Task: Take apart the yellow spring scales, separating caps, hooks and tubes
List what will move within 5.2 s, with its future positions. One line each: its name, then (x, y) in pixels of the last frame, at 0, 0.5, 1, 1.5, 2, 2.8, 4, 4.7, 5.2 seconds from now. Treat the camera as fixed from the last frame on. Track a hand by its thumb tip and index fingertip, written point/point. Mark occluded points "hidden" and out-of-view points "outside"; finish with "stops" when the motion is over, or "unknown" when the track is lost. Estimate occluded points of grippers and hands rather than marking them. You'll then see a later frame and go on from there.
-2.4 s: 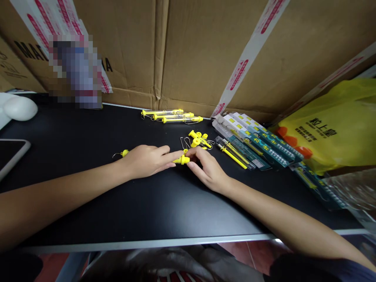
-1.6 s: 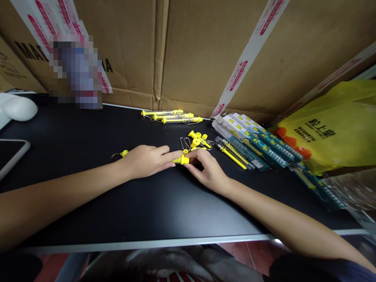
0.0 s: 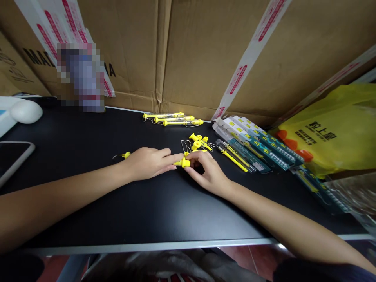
small yellow screw cap: (188, 163) (187, 164) (188, 164) (188, 163) (188, 163) (188, 162) (188, 170) (211, 142) (207, 152)
right hand: (186, 169)/(186, 161) (186, 168)/(187, 166) (185, 170)/(187, 164) (186, 169)/(187, 164) (186, 167)/(187, 167) (186, 166)/(187, 165) (187, 165)/(188, 169) (209, 147)/(209, 142) (207, 156)/(210, 151)

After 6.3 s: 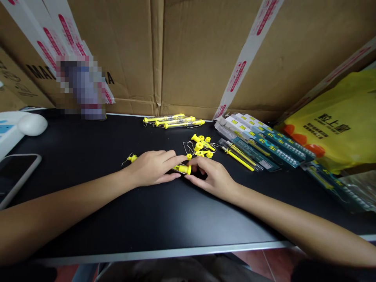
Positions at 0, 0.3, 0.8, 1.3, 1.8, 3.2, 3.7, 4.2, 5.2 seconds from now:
yellow spring scale tube: (160, 164) (160, 163) (166, 157) (165, 156) (166, 157) (159, 166) (159, 165) (164, 170) (162, 172)
yellow end cap with wire handle: (185, 169) (188, 166) (193, 156) (194, 151) (195, 151) (188, 166) (187, 162) (191, 175) (190, 177)
left hand: (179, 174)/(184, 159) (177, 174)/(182, 157) (175, 161)/(182, 150) (174, 163)/(186, 148) (171, 162)/(188, 149) (178, 171)/(184, 158) (178, 168)/(182, 156) (182, 178)/(181, 169) (180, 179)/(181, 171)
right hand: (188, 176)/(188, 169) (193, 172)/(190, 165) (196, 165)/(202, 164) (197, 163)/(187, 161) (197, 160)/(192, 169) (190, 179)/(196, 184) (189, 180)/(192, 179) (193, 177)/(187, 176) (193, 173)/(184, 175)

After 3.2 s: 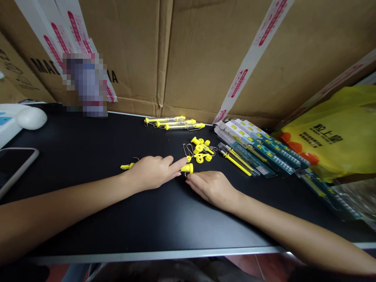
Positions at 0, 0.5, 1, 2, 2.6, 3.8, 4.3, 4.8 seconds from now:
yellow end cap with wire handle: (187, 168) (187, 164) (190, 177) (189, 179) (188, 172) (190, 179) (186, 177) (187, 174)
left hand: (177, 172)/(184, 160) (177, 169)/(182, 158) (182, 179)/(181, 170) (180, 180)/(181, 172) (181, 175)/(183, 166) (180, 180)/(184, 172) (180, 178)/(179, 171) (182, 177)/(177, 170)
right hand: (189, 181)/(194, 186) (188, 181)/(191, 181) (192, 179)/(187, 177) (193, 175)/(183, 176) (191, 176)/(185, 172) (185, 187)/(191, 183) (191, 175)/(187, 176) (192, 172)/(187, 173)

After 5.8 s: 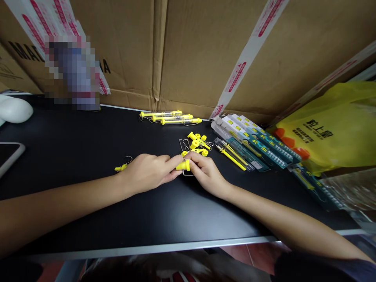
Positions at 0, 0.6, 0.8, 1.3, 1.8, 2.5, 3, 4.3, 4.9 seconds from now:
yellow spring scale tube: (154, 167) (149, 157) (149, 155) (151, 152) (151, 153) (156, 158) (157, 158) (149, 155) (149, 154)
yellow end cap with wire handle: (183, 166) (176, 153) (176, 151) (178, 148) (179, 149) (184, 159) (186, 159) (187, 172) (188, 170)
left hand: (178, 171)/(176, 161) (171, 158)/(169, 148) (167, 156)/(168, 147) (168, 153)/(171, 146) (168, 154)/(172, 146) (172, 163)/(177, 156) (171, 163)/(177, 156) (167, 158)/(169, 153) (167, 157)/(171, 148)
right hand: (186, 161)/(184, 168) (187, 160)/(182, 165) (188, 160)/(182, 164) (188, 166)/(184, 161) (184, 172)/(185, 168) (185, 169)/(185, 154) (187, 167)/(185, 156) (189, 175)/(185, 170) (187, 175)/(180, 168)

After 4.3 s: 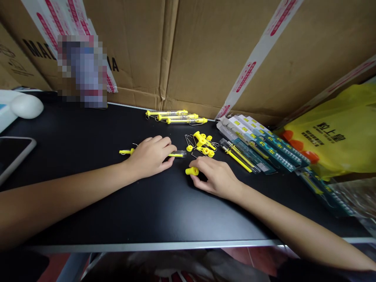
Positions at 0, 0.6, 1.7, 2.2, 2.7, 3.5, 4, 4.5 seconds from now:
yellow end cap with wire handle: (192, 172) (193, 170) (193, 163) (191, 164) (194, 162) (213, 142) (203, 150) (197, 140)
left hand: (172, 156)/(174, 151) (172, 156)/(177, 147) (186, 205)/(180, 192) (186, 206)/(181, 192) (186, 174)/(177, 168) (182, 163)/(179, 161) stops
right hand: (194, 175)/(191, 170) (193, 174)/(185, 167) (194, 165)/(187, 160) (192, 166)/(186, 161) (195, 164)/(190, 160) (210, 147)/(213, 139) (201, 153)/(198, 144) (194, 140)/(192, 132)

